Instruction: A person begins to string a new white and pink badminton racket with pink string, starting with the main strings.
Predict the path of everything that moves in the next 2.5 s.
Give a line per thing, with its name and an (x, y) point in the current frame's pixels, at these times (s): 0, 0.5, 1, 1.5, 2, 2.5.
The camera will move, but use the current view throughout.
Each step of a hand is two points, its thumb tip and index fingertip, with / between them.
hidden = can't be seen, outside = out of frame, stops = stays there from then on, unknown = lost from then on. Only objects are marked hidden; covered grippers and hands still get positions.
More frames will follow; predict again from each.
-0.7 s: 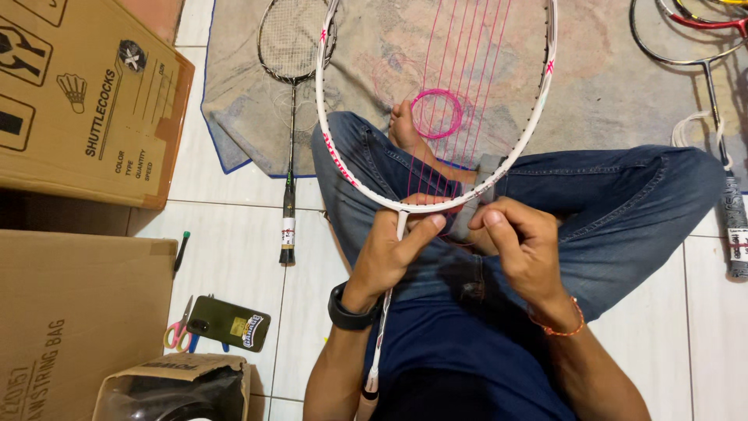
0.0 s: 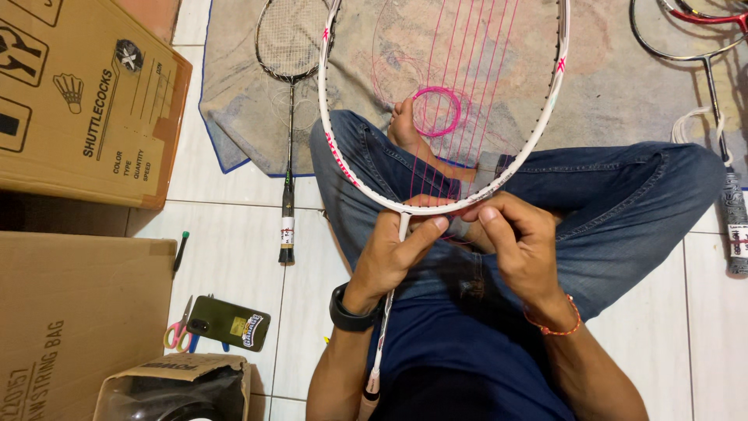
white and pink badminton racket: (437, 117) (431, 119) (437, 122) (442, 126) (466, 151) (469, 151)
pink racket string: (460, 117) (454, 119) (463, 121) (478, 121) (525, 145) (529, 143)
left hand: (443, 220)/(456, 203) (442, 219)/(455, 202) (449, 228)/(460, 211) (452, 242)/(463, 226) (462, 282)/(475, 270) (466, 284)/(479, 271)
right hand: (483, 204)/(464, 220) (496, 213)/(478, 226) (490, 213)/(476, 202) (477, 207)/(474, 207) (587, 113)/(595, 122) (592, 94)/(591, 100)

